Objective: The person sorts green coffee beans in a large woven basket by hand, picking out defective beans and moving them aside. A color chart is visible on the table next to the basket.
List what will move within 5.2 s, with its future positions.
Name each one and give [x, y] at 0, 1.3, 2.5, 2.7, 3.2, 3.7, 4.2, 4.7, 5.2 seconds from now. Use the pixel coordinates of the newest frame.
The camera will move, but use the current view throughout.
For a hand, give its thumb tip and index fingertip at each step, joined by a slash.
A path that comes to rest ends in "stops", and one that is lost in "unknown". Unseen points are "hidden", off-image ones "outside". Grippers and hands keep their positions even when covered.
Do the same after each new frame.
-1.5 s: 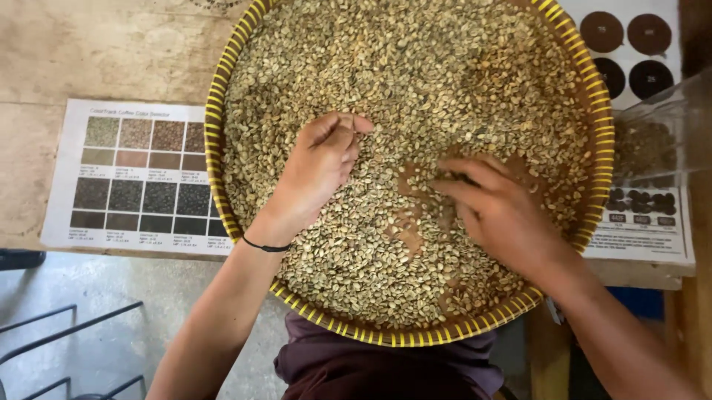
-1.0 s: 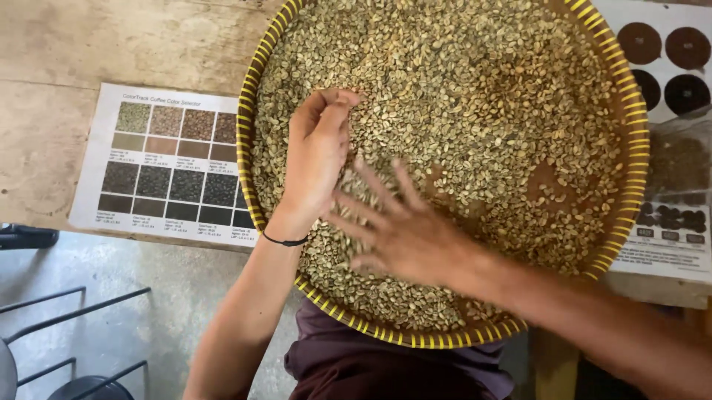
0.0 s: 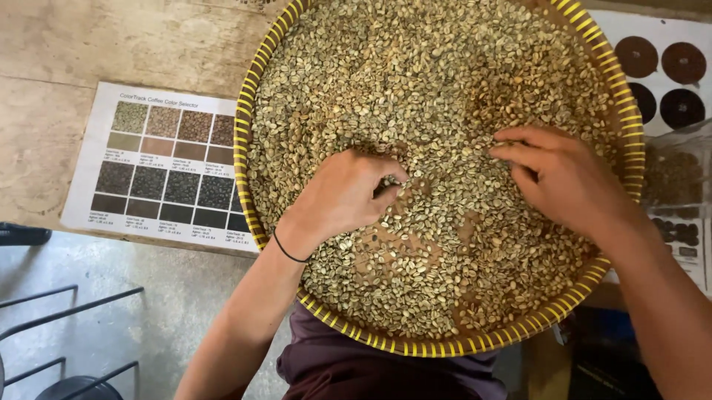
left hand: [387, 189]/[406, 184] [388, 184]/[395, 188] [438, 171]/[446, 170] [433, 184]/[435, 180] [437, 172]/[432, 169] [394, 101]/[407, 117] [383, 142]/[389, 151] [369, 174]/[382, 162] [379, 158]/[392, 149]
right hand: [519, 170]/[490, 154] [486, 123]/[483, 113] [471, 155]/[466, 145] [493, 129]/[485, 121] [458, 184]/[454, 177] [453, 169]/[444, 159] [429, 175]/[416, 165] [404, 181]/[397, 173] [434, 173]/[425, 164]

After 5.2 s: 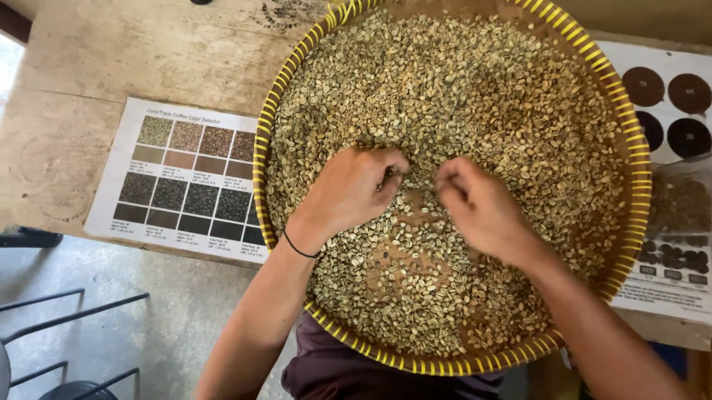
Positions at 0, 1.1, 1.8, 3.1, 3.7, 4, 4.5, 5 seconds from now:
handful of defective coffee beans: hidden hidden hidden hidden hidden hidden [481, 159] [458, 194]
left hand: [392, 180]/[405, 171] [396, 148]/[411, 160] [411, 191]/[413, 190] [389, 143]/[401, 154] [376, 131]/[391, 126] [363, 124]/[383, 129] [380, 165]/[389, 159] [401, 179]/[401, 173]
right hand: [445, 195]/[436, 186] [428, 168]/[421, 162] [460, 204]/[446, 203] [432, 194]/[421, 186] [432, 173]/[419, 161] [378, 202]/[371, 183] [465, 164]/[461, 162] [442, 200]/[435, 195]

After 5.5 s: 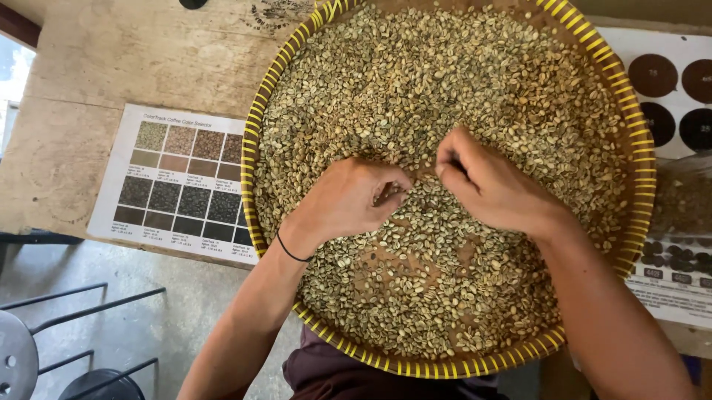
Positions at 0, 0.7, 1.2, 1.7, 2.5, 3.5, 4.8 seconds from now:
left hand: [401, 195]/[408, 190] [421, 216]/[426, 214] [413, 175]/[414, 177] [393, 153]/[406, 159] [436, 195]/[447, 201] [444, 181]/[450, 174] [453, 197]/[458, 197]
right hand: [451, 177]/[441, 172] [461, 169]/[453, 175] [448, 185]/[443, 183] [437, 187]/[429, 182] [465, 159]/[464, 161] [479, 181]/[467, 169] [492, 162]/[484, 170]

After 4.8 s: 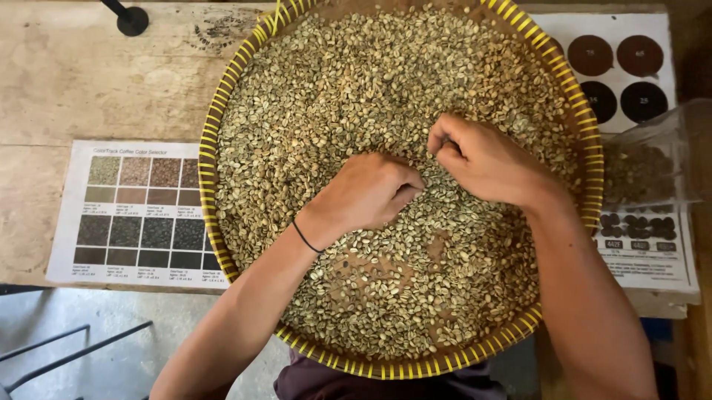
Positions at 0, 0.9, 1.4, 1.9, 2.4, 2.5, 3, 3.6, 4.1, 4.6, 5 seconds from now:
handful of defective coffee beans: hidden [446, 190] [444, 191] [448, 184] [453, 176] [448, 182] hidden hidden [425, 176] [467, 183] [511, 189]
left hand: [414, 193]/[421, 193] [393, 200]/[391, 193] [405, 192]/[409, 180] [398, 188]/[400, 188] [382, 123]/[393, 133] [387, 129]/[396, 136] [385, 146]/[404, 157] [387, 185]/[394, 176] [386, 195]/[386, 187] [423, 155]/[421, 160] [520, 284]/[529, 223]
right hand: [447, 155]/[441, 164] [430, 196]/[429, 182] [433, 198]/[432, 184] [481, 150]/[480, 146] [437, 177]/[429, 170] [425, 177]/[421, 170] [455, 173]/[441, 170] [448, 174]/[432, 176] [413, 170]/[405, 165] [439, 161]/[424, 179] [466, 257]/[444, 208]

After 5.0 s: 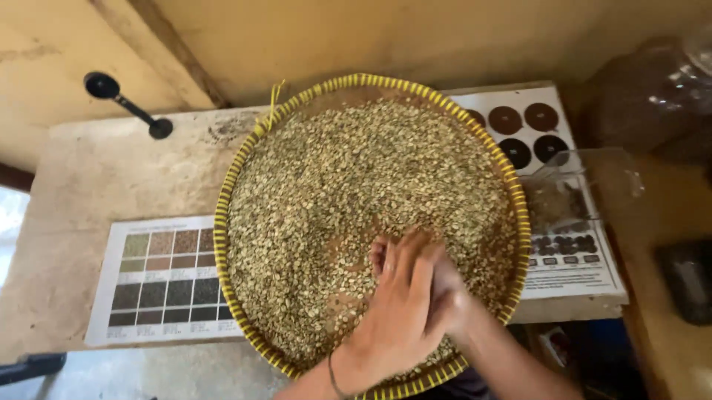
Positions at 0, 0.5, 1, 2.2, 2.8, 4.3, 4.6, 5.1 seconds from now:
handful of defective coffee beans: [446, 226] [489, 229] hidden hidden hidden hidden hidden hidden
left hand: [452, 292]/[445, 248] [386, 272]/[373, 225] [375, 266]/[370, 227] [317, 216]/[301, 181] [317, 219]/[305, 184] [360, 204]/[357, 194] [357, 203]/[355, 199] [335, 188]/[335, 189]
right hand: [419, 280]/[399, 245] [519, 199]/[465, 195] [671, 151]/[631, 147] [345, 234]/[348, 187] [362, 300]/[346, 276] [397, 193]/[405, 188] [399, 182]/[400, 181] [378, 207]/[373, 203]

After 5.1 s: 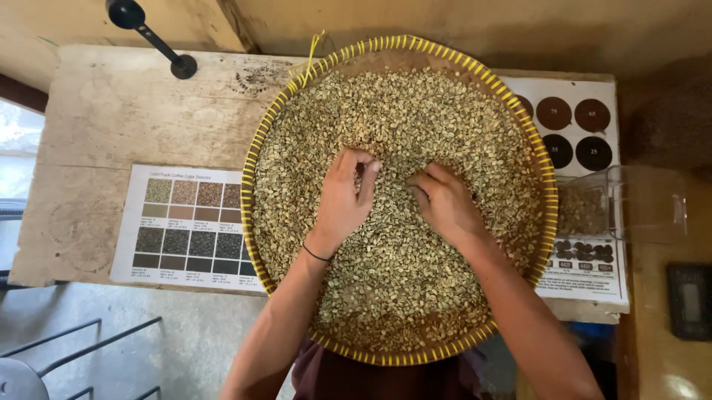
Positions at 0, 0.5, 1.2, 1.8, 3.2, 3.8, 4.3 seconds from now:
left hand: [375, 164]/[375, 165] [377, 166]/[387, 162] [357, 163]/[377, 170] [354, 160]/[372, 170] [324, 156]/[333, 168] [361, 174]/[364, 173] [375, 203]/[381, 195]
right hand: [413, 187]/[408, 182] [417, 190]/[420, 187] [416, 173]/[404, 166] [401, 180]/[399, 175] [394, 205]/[406, 163] [425, 231]/[424, 195] [408, 268]/[400, 235]

